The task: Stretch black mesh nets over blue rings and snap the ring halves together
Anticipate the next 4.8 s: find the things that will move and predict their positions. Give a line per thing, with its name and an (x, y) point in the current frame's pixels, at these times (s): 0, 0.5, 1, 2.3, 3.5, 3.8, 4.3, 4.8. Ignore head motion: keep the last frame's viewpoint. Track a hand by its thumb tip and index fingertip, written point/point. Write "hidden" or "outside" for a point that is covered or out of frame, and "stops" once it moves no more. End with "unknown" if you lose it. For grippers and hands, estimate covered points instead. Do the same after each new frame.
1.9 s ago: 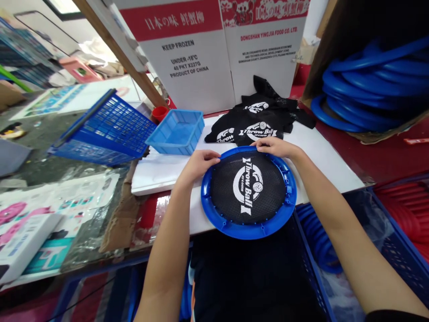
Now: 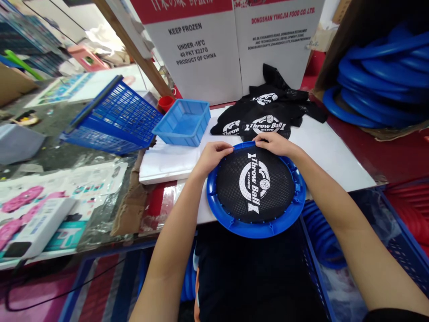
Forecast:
blue ring half with black mesh net: (255, 188) (256, 188) (256, 189) (257, 191) (254, 192) (265, 178) (263, 181) (259, 185)
left hand: (233, 150)/(234, 150) (234, 150)/(234, 149) (235, 151)/(235, 150) (241, 149)/(242, 149) (241, 153)/(239, 155) (233, 160)/(220, 166) (238, 153)/(237, 155) (238, 149)/(240, 152)
right hand: (255, 144)/(255, 146) (253, 145)/(254, 147) (255, 146)/(256, 149) (249, 148)/(249, 149) (263, 145)/(262, 145) (269, 154)/(267, 151) (262, 160)/(265, 154) (257, 162)/(259, 157)

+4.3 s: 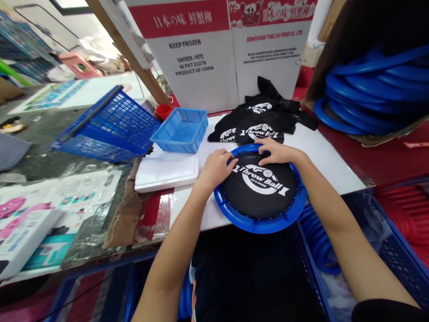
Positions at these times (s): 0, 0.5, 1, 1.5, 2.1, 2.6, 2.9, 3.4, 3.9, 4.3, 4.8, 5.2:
blue ring half with black mesh net: (260, 186) (257, 190) (256, 191) (256, 190) (256, 189) (254, 190) (252, 190) (252, 191) (254, 191) (249, 197) (252, 200) (253, 199)
left hand: (236, 159)/(234, 161) (236, 156)/(237, 158) (235, 152)/(235, 156) (234, 152)/(234, 154) (234, 151)/(235, 154) (237, 152)/(238, 154) (237, 152)/(238, 154) (237, 151)/(239, 154) (242, 154)/(243, 155) (236, 166)/(238, 161) stops
right hand: (259, 165)/(262, 160) (254, 167)/(256, 163) (251, 166)/(251, 164) (248, 162)/(251, 162) (246, 149)/(250, 154) (246, 149)/(251, 154) (246, 149)/(249, 154) (246, 150)/(251, 155) (246, 154)/(249, 158) (256, 166)/(258, 165) (262, 163)/(262, 162) (259, 155)/(259, 157)

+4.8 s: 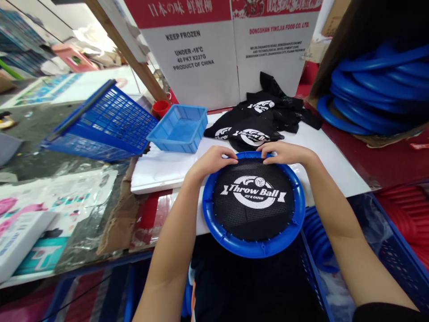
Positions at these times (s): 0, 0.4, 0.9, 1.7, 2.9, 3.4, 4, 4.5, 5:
left hand: (237, 161)/(236, 162) (235, 160)/(235, 161) (233, 160)/(236, 156) (233, 158)/(238, 159) (244, 164)/(246, 162) (246, 168)/(248, 162) (249, 172)/(249, 170) (247, 164)/(247, 165) (246, 156)/(247, 160)
right hand: (263, 163)/(263, 163) (260, 156)/(261, 157) (258, 153)/(259, 155) (254, 175)/(250, 169) (257, 159)/(257, 160) (257, 158)/(256, 158) (257, 170)/(248, 166) (256, 164)/(256, 163) (254, 155)/(256, 158)

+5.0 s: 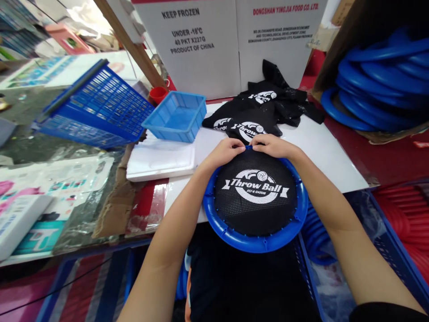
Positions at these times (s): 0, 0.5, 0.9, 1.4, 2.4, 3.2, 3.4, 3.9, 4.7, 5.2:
blue ring half with black mesh net: (255, 198) (255, 197) (254, 196) (259, 208) (255, 208) (255, 206) stops
left hand: (244, 149)/(246, 152) (243, 150)/(246, 152) (242, 150)/(245, 152) (241, 162)/(245, 158) (237, 161)/(239, 156) (236, 161)/(237, 157) (237, 162)/(238, 158) (242, 160)/(241, 161) (249, 161)/(248, 162) (247, 159)/(257, 159)
right hand: (252, 148)/(254, 151) (252, 148)/(254, 151) (252, 149)/(254, 152) (263, 156)/(264, 158) (242, 157)/(244, 160) (241, 157)/(242, 159) (241, 157)/(242, 159) (248, 154)/(249, 157) (261, 159)/(259, 160) (263, 157)/(263, 161)

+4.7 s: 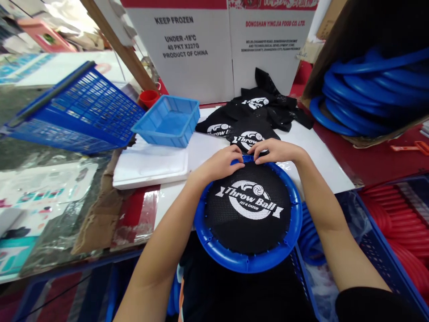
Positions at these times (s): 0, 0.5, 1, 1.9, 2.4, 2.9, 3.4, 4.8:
blue ring half with black mesh net: (248, 210) (248, 208) (248, 205) (241, 198) (244, 190) (245, 190) (247, 189) (238, 191)
plain blue ring half: hidden hidden hidden hidden hidden (357, 85) (298, 118) (247, 166)
left hand: (244, 165)/(243, 166) (242, 163)/(252, 163) (239, 161)/(249, 161) (225, 156)/(231, 156) (227, 150)/(234, 153) (224, 151)/(231, 150) (224, 155)/(235, 152) (281, 234)/(249, 191)
right hand: (255, 163)/(254, 164) (257, 161)/(258, 165) (256, 158)/(253, 160) (267, 121)/(260, 122) (363, 89)/(364, 76) (365, 102)/(359, 95) (325, 147)/(314, 138) (304, 195)/(284, 177)

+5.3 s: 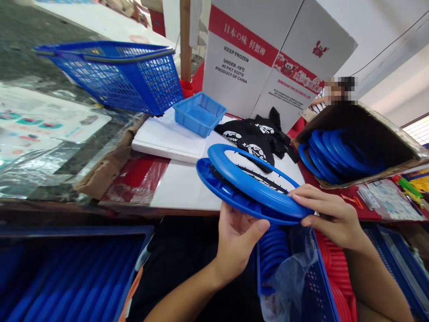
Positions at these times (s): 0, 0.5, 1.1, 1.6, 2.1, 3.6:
blue ring half with black mesh net: (251, 192) (251, 192) (249, 189) (239, 193) (235, 197) (228, 200)
plain blue ring half: (260, 181) (252, 187) (252, 187) (239, 192) (235, 197) (228, 200)
left hand: (269, 218)/(250, 194) (265, 220)/(248, 193) (267, 221)/(251, 195) (243, 219)/(233, 216) (232, 220)/(222, 211) (221, 237)/(205, 221)
right hand: (300, 221)/(293, 197) (299, 231)/(289, 204) (298, 234)/(286, 209) (255, 243)/(249, 233) (244, 245)/(239, 232) (269, 220)/(262, 218)

